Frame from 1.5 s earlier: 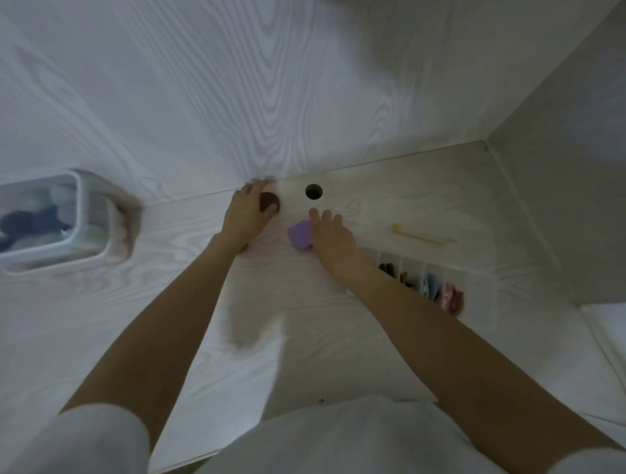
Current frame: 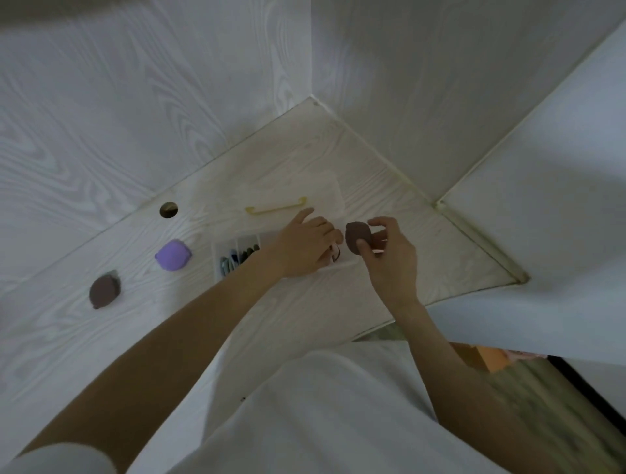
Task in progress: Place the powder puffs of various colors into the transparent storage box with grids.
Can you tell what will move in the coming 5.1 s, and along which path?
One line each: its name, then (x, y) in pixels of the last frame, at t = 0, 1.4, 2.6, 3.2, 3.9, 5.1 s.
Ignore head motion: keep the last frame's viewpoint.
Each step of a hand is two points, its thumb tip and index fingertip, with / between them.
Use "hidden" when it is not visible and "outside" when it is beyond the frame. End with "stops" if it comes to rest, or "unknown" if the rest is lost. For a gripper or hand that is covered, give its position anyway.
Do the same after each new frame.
dark brown powder puff: (358, 237) (336, 251) stops
brown powder puff: (105, 290) (87, 292) (198, 279) (270, 240) (335, 250) (332, 249)
purple powder puff: (173, 255) (174, 256) hidden hidden hidden (278, 262)
left hand: (331, 249)/(335, 242) (113, 312)/(105, 299) (206, 272)/(207, 260) (266, 242)/(271, 223) (337, 238)/(343, 236) (210, 220)/(201, 207)
right hand: (362, 237)/(370, 223) (162, 272)/(157, 271) (268, 248)/(270, 240) (347, 259)/(342, 249) (343, 270)/(342, 253) (336, 202)/(346, 188)

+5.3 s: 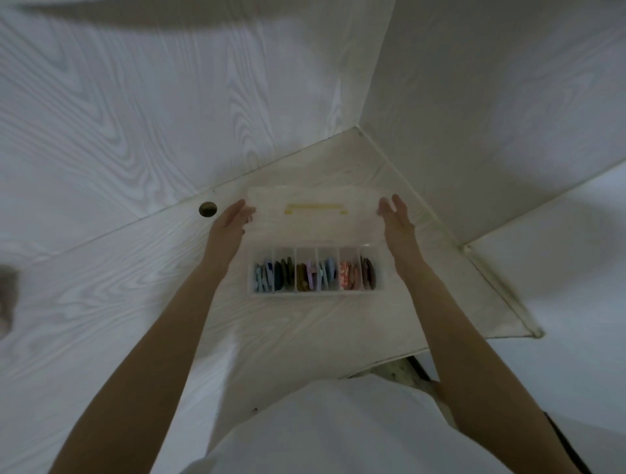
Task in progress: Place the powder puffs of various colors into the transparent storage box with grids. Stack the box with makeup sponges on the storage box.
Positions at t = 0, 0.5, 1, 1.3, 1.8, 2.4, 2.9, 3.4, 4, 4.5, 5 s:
clear grid storage box with yellow handle: (314, 268) (314, 271) (309, 260) (305, 218) (344, 170) (343, 159) (331, 138) (300, 152) stops
stacked clear boxes of makeup sponges: (6, 303) (6, 303) (6, 303) (6, 303) (6, 303) (6, 303) (6, 303) (6, 303) outside (181, 235) (325, 131)
left hand: (246, 206)/(248, 202) (276, 285)/(239, 242) (273, 278)/(242, 254) (273, 246)/(248, 232) (318, 194)/(282, 174) (315, 184)/(283, 165) (296, 167)/(274, 152) (34, 329)/(37, 314) outside (0, 307)/(20, 301) (286, 142)/(281, 153)
right hand: (383, 200)/(391, 193) (353, 277)/(365, 259) (348, 266)/(367, 243) (345, 214)/(361, 197) (359, 184)/(362, 169) (362, 180)/(373, 154) (350, 168)/(355, 138) (151, 281)/(149, 265) outside (151, 291)/(157, 272) (384, 130)/(369, 143)

